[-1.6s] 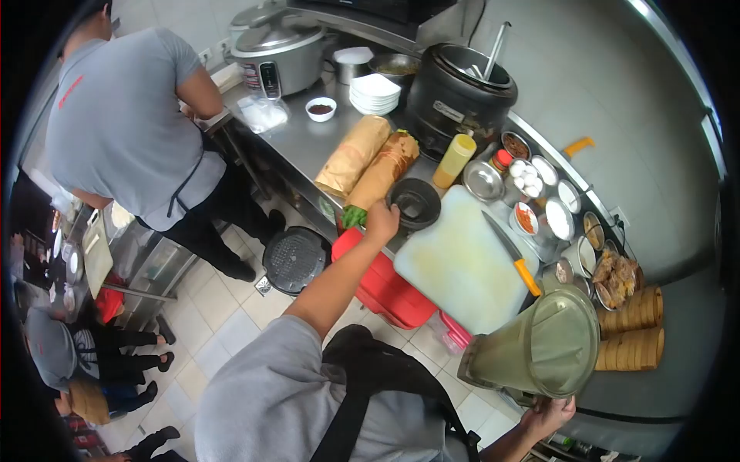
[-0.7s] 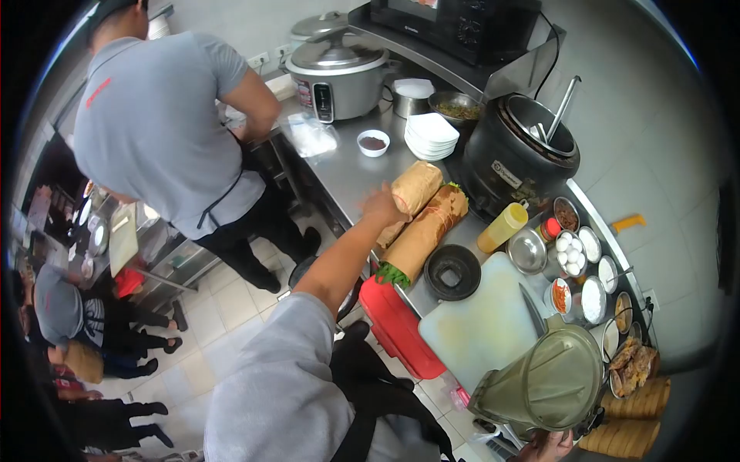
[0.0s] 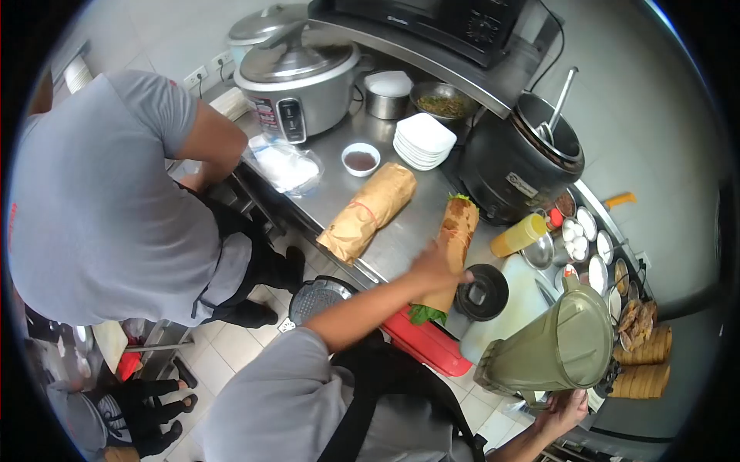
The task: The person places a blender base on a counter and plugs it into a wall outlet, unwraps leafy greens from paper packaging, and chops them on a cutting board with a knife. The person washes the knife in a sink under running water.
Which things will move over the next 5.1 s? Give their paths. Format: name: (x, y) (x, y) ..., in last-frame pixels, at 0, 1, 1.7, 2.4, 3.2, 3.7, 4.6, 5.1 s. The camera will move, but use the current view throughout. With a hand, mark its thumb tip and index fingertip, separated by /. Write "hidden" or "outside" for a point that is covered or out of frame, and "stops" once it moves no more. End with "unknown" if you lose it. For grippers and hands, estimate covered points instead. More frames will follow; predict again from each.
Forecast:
translucent blender jar: (552, 346) (557, 337) (533, 288) (467, 209) (477, 205) stops
round black blender lid: (481, 292) (481, 292) (481, 292) (481, 292) (481, 292) (473, 291) (449, 290) (449, 290)
damp brown paper wrapper: (451, 254) (410, 223) (411, 220) (404, 224) (394, 220) (367, 273) (481, 345) (502, 356)
bunch of leafy greens: (428, 313) (369, 268) (371, 263) hidden hidden (334, 349) (531, 293) (558, 334)
small white bowl of dark sauce: (361, 159) (361, 159) (373, 138) stops
thin red rubber band: hidden hidden hidden hidden hidden (391, 259) (524, 359) (546, 368)
left hand: (463, 276)/(442, 227) (353, 158)/(354, 168) (422, 248)/(420, 217) (390, 263)/(389, 240) (422, 231)/(413, 194) (386, 291)/(381, 266) (509, 387)/(509, 353) (530, 386)/(535, 361)
right hand: (579, 387)/(571, 385) (588, 376)/(576, 383) (604, 328)/(576, 354) (497, 238)/(489, 259) (472, 234)/(474, 237) (483, 306)/(497, 298) (539, 368)/(543, 360) (553, 384)/(555, 382)

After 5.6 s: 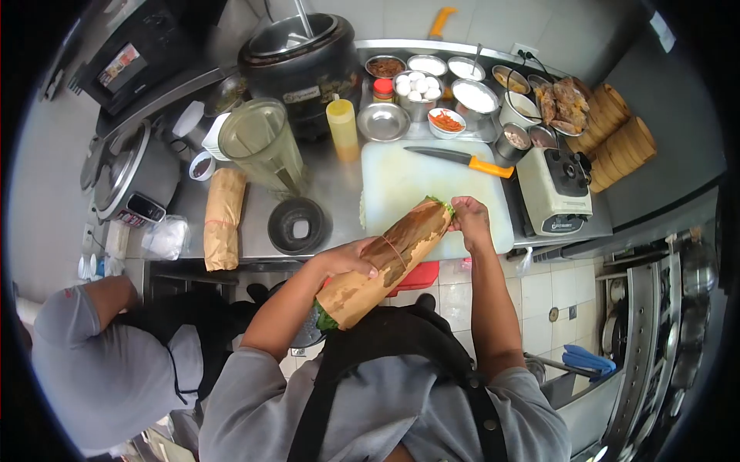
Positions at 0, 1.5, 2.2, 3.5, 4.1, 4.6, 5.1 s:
damp brown paper wrapper: (385, 263) (429, 244) (429, 219) (452, 212) (431, 221) (413, 230) (395, 240)
bunch of leafy greens: (439, 208) (487, 222) (370, 268) (440, 285) (437, 217) (440, 217) (427, 226)
left hand: (376, 275)/(393, 241) (407, 260)/(432, 220) (428, 221)/(417, 176) (426, 197)/(418, 183) (382, 202)/(380, 187) (346, 214)/(346, 189) (354, 230)/(334, 213)
right hand: (454, 195)/(451, 200) (528, 190)/(525, 195) (510, 352)/(508, 357) (486, 228)/(481, 215) (440, 203)/(451, 188) (440, 203)/(456, 176) (451, 213)/(460, 186)

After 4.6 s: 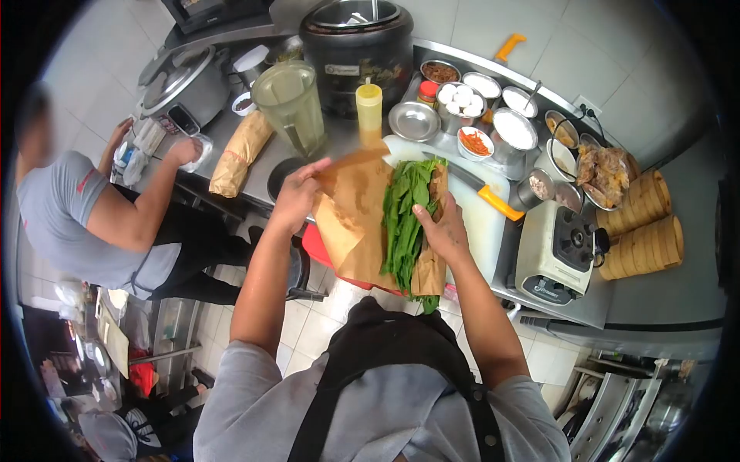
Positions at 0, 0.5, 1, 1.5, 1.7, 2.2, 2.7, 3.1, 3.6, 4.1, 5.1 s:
damp brown paper wrapper: (370, 219) (354, 223) (356, 220) (342, 225) (342, 225) (356, 224) (361, 224) (364, 222) (364, 221) (352, 217) (353, 222)
bunch of leafy greens: (409, 222) (397, 226) (404, 224) (404, 223) (405, 222) (418, 228) (424, 229) (429, 229) (425, 227) (411, 222) (406, 222)
left hand: (318, 181)/(330, 161) (328, 201)/(320, 180) (339, 214)/(334, 201) (354, 206)/(335, 180) (396, 196)/(365, 170) (428, 208)/(386, 176) (424, 189)/(381, 179) (445, 194)/(408, 184) (431, 189)/(415, 188) (413, 180)/(393, 178) (399, 194)/(391, 198)
right hand: (418, 210)/(450, 193) (427, 225)/(449, 204) (447, 232)/(460, 210) (408, 226)/(413, 215) (394, 238)/(399, 223) (442, 257)/(464, 233) (459, 252)/(468, 234) (457, 233)/(465, 225) (461, 218)/(462, 218) (447, 204)/(444, 206) (455, 204)/(451, 204)

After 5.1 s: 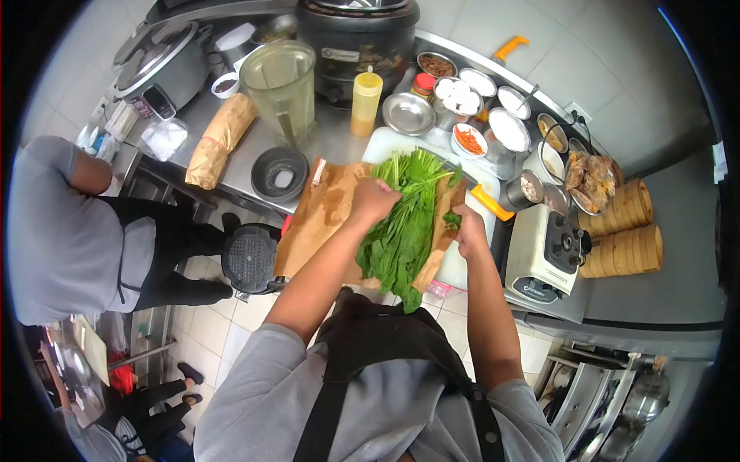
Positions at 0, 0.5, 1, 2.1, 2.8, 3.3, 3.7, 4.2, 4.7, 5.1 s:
damp brown paper wrapper: (353, 223) (350, 223) (421, 227) (450, 228) (479, 221) (513, 184) (549, 209) (567, 380) (515, 354) (506, 317)
bunch of leafy greens: (404, 222) (394, 222) (387, 222) (389, 220) (399, 219) (422, 223) stops
left hand: (397, 192)/(389, 196) (413, 186)/(388, 177) (393, 196)/(392, 183) (383, 188)/(394, 186) (389, 189)/(394, 176) (432, 198)/(396, 169) (418, 174)/(382, 164) (382, 175)/(383, 162) (356, 167)/(353, 156) (348, 221)/(340, 211)
right hand: (453, 205)/(448, 204) (434, 207)/(426, 191) (459, 206)/(457, 193) (474, 211)/(472, 200) (541, 195)/(545, 184) (607, 184)/(607, 174) (638, 253)/(635, 238) (571, 437)/(575, 428) (532, 384)/(525, 386) (517, 308)/(514, 311)

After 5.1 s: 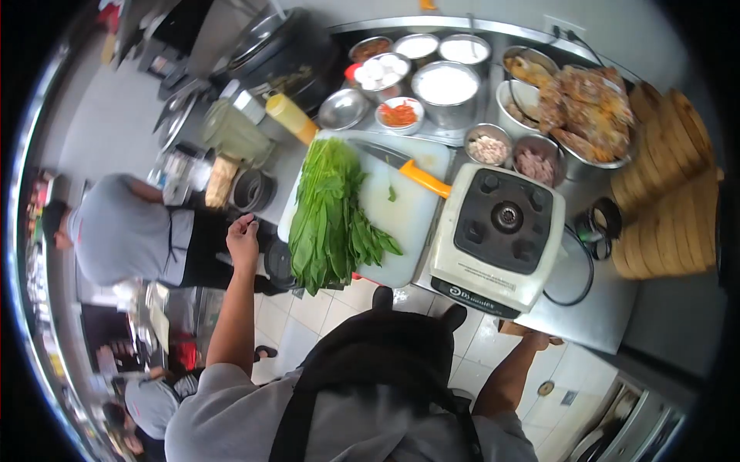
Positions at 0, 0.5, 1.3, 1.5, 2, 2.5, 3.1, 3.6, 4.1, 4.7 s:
bunch of leafy greens: (331, 215) (331, 215) (331, 215) (331, 215) (340, 209) (324, 195) (322, 190) (331, 198) (326, 196) (344, 189)
orange-handled knife: (402, 164) (402, 164) (402, 164) (402, 164) (402, 164) (402, 164) (402, 164) (399, 157) (391, 152) (378, 202)
left hand: (252, 220)/(250, 214) (259, 248)/(254, 245) (272, 211)/(275, 209) (285, 199)/(292, 201) (312, 192)/(315, 183) (317, 200)/(319, 193) (309, 220)/(311, 222) (318, 237)/(316, 234) (311, 243)/(308, 197) (329, 211)/(342, 145)
right hand: (544, 317)/(542, 321) (523, 291)/(527, 294) (404, 331)/(411, 331) (354, 222)/(369, 216) (315, 169)/(359, 175) (295, 199)/(309, 168) (291, 204)/(303, 159) (423, 159)/(424, 147) (400, 171)/(406, 156) (364, 247)/(386, 216)

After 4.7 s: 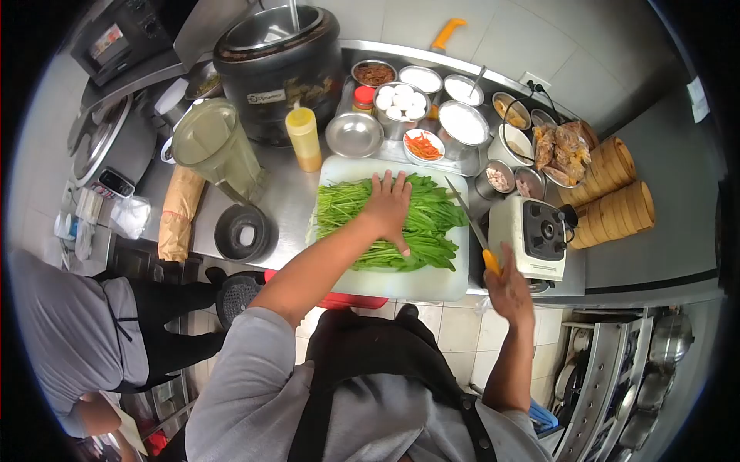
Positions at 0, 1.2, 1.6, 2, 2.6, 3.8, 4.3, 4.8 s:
orange-handled knife: (478, 232) (444, 221) (445, 232) (434, 229) (439, 246) (419, 227) (426, 254) (421, 278)
left hand: (401, 246)/(408, 178) (402, 249)/(405, 202) (402, 250)/(403, 201) (399, 248)/(400, 206) (401, 249)/(402, 187) (372, 258)/(385, 200) stops
right hand: (490, 269)/(504, 242) (450, 240)/(459, 241) (454, 253)/(466, 255) (433, 244)/(444, 247) (438, 258)/(450, 260) (417, 239)/(427, 241) (424, 262)/(434, 268) (418, 283)/(427, 289)

